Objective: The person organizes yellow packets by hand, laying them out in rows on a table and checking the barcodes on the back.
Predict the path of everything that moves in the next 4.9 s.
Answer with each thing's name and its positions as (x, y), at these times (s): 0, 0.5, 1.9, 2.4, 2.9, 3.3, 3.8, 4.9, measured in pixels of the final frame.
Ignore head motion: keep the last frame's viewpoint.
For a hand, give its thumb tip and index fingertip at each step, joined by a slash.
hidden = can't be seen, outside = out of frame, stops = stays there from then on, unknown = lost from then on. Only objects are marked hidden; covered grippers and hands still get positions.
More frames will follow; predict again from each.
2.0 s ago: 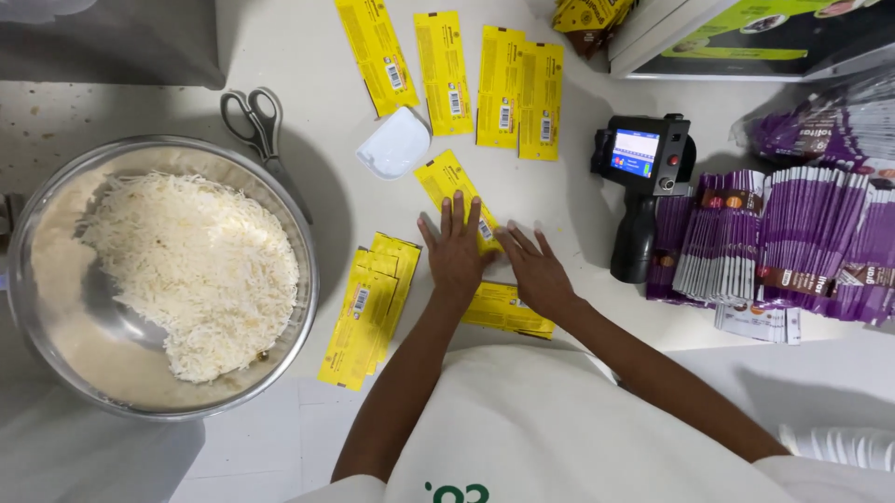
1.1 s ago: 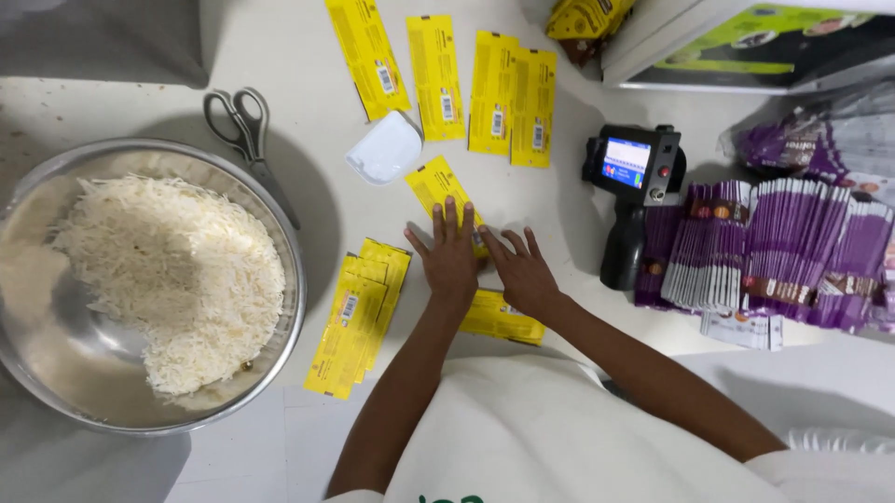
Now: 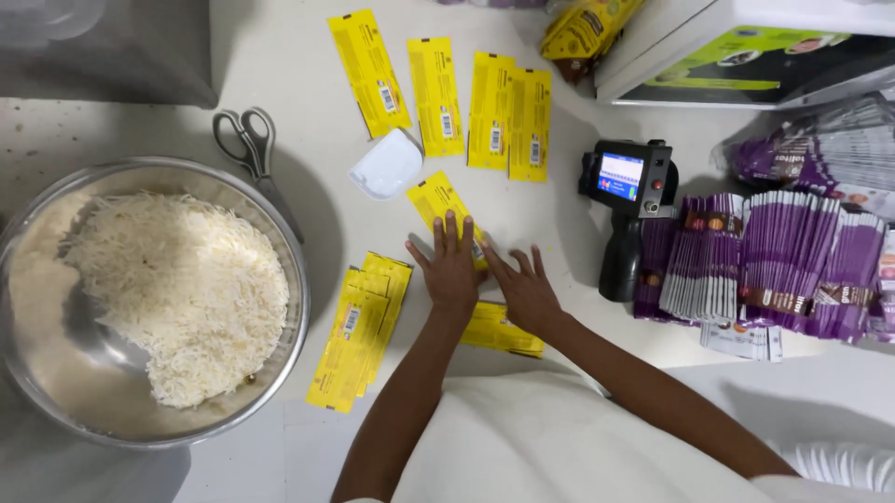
yellow packet with barcode: (449, 222) (449, 222) (496, 287) (505, 309) (348, 338) stops
yellow packet with barcode: (530, 124) (530, 124) (530, 124) (530, 124) (530, 124) (530, 124) (544, 153) (455, 221)
left hand: (491, 268)/(469, 221) (487, 274)/(467, 220) (520, 244)/(519, 270) (516, 267)/(509, 279) (359, 303)/(337, 307) (367, 286)/(339, 288) (435, 258)/(419, 246) (484, 272)/(474, 221)
right hand: (516, 306)/(483, 246) (519, 299)/(493, 241) (530, 228)/(516, 250) (523, 234)/(519, 263) (532, 196)/(540, 194) (526, 177)/(541, 179) (548, 219)/(553, 215) (491, 285)/(480, 251)

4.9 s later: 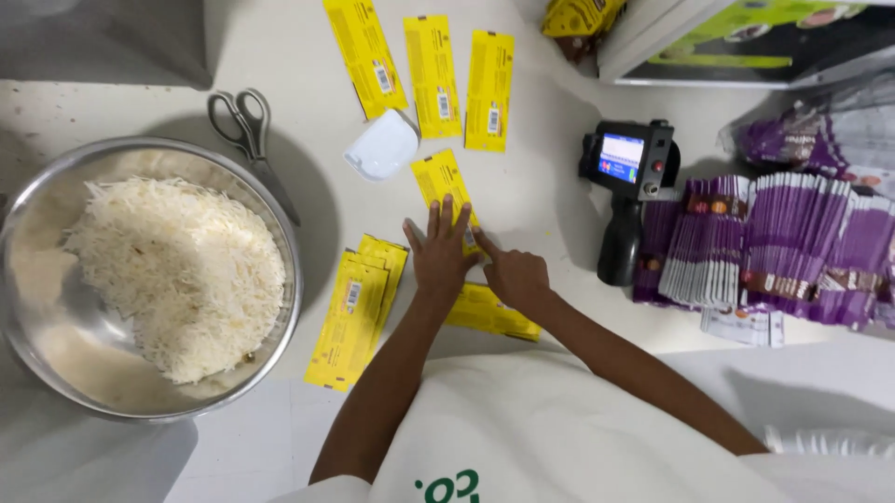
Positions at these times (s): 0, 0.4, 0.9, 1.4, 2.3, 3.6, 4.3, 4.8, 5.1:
left hand: (479, 256)/(469, 204) (478, 256)/(468, 205) (477, 255)/(468, 204) (475, 255)/(467, 204) (476, 255)/(467, 204) (478, 259)/(470, 205) (479, 256)/(468, 204) (475, 244)/(480, 201) (478, 220)/(486, 220)
right hand: (485, 269)/(475, 234) (483, 268)/(474, 229) (480, 266)/(468, 225) (487, 269)/(475, 228) (490, 253)/(485, 234) (477, 221)/(482, 248) (479, 234)/(485, 262) (485, 249)/(491, 276) (499, 254)/(494, 273)

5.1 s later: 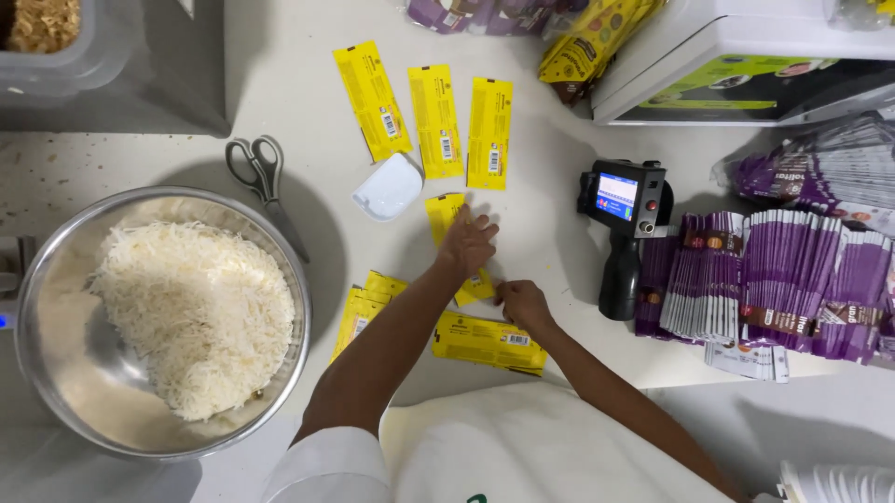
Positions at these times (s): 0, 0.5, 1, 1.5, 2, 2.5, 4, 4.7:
yellow packet with barcode: (460, 249) (395, 323) (366, 345) stops
yellow packet with barcode: (489, 134) (489, 134) (489, 134) (488, 155) (504, 229) (507, 231) (500, 226) (500, 226)
left hand: (478, 255)/(487, 255) (401, 300)/(375, 302) (472, 206)/(453, 209) (487, 214)/(480, 221) (470, 277)/(468, 266) (490, 181)/(490, 190) (500, 281)/(519, 225) (506, 281)/(522, 228)
right hand: (500, 289)/(496, 307) (533, 252)/(524, 256) (536, 263)/(528, 269) (550, 262)/(540, 269) (552, 271)/(544, 292) (562, 277)/(552, 296) (524, 250)/(523, 274) (525, 261)/(525, 281)

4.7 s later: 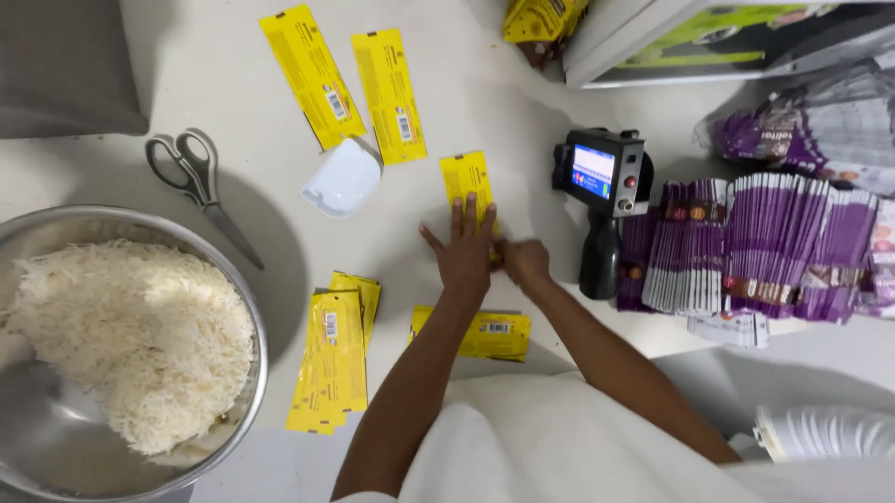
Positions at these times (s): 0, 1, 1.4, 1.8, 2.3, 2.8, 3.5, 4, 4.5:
yellow packet with barcode: (473, 210) (473, 210) (473, 210) (473, 210) (472, 205) (444, 262) (341, 347) stops
yellow packet with barcode: (389, 96) (389, 96) (389, 96) (389, 96) (389, 96) (389, 96) (389, 96) (398, 92) (439, 231)
left hand: (481, 264)/(494, 207) (480, 263)/(488, 203) (489, 263)/(491, 202) (486, 259)/(487, 198) (487, 270)/(478, 193) (496, 252)/(480, 253) (376, 245)/(350, 229) (391, 128)/(372, 122) (454, 265)/(416, 261)
right hand: (499, 242)/(501, 263) (496, 247)/(497, 270) (498, 226)/(496, 245) (499, 243)/(498, 266) (489, 242)/(501, 242) (494, 257)/(479, 272) (488, 254)/(477, 260) (523, 240)/(509, 242) (515, 249)/(506, 265)

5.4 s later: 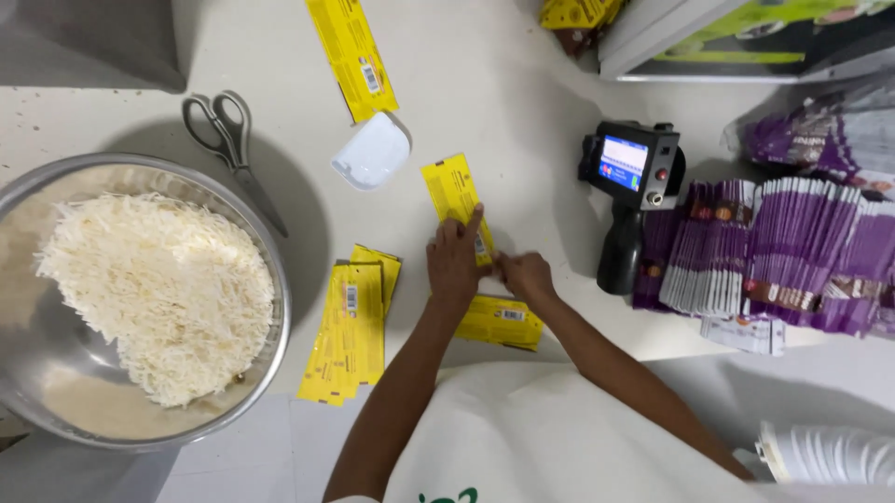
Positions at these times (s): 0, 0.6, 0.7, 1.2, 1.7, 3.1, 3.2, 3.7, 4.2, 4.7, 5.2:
yellow packet with barcode: (460, 211) (460, 211) (460, 211) (460, 211) (460, 211) (466, 267) (470, 277) (497, 311) (500, 344) (368, 328) (367, 322)
left hand: (490, 267)/(477, 207) (494, 270)/(480, 211) (492, 269)/(479, 208) (488, 268)/(478, 208) (490, 270)/(477, 208) (497, 245)/(489, 250) (497, 251)/(492, 258) (489, 296)/(500, 305) (504, 304)/(523, 284) (377, 288)/(337, 262) (362, 97)/(334, 98)
right hand: (493, 255)/(499, 284) (488, 241)/(494, 267) (491, 247)/(494, 274) (489, 247)/(494, 276) (488, 245)/(496, 272) (517, 236)/(507, 254) (525, 229)/(515, 256) (538, 187)/(536, 218) (494, 216)/(474, 255) (514, 218)/(502, 228) (547, 212)/(536, 225)

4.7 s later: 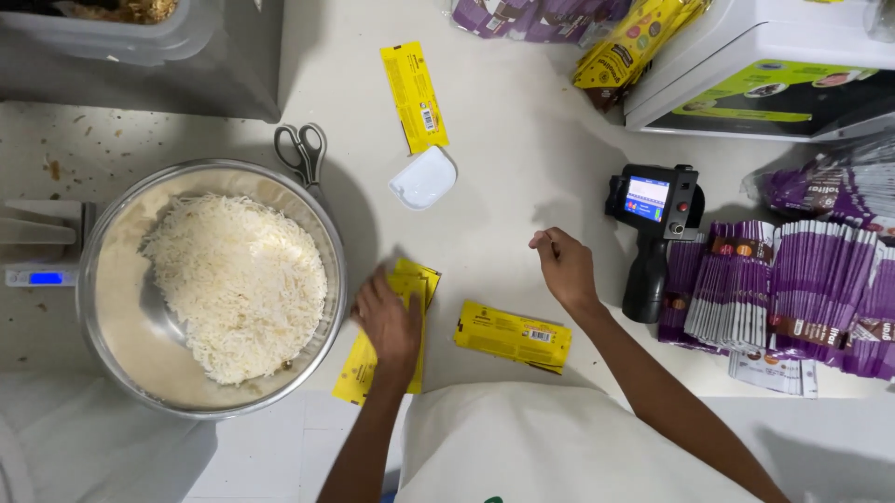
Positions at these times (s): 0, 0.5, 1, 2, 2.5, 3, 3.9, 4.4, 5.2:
yellow packet with barcode: (414, 98) (417, 96) (497, 220) (483, 229) stops
left hand: (416, 294)/(383, 267) (414, 135)/(390, 135) (503, 258)/(491, 267) (515, 276)/(504, 231) stops
right hand: (544, 236)/(532, 246) (574, 234)/(563, 246) (524, 259)/(523, 264) (516, 259)/(516, 280) stops

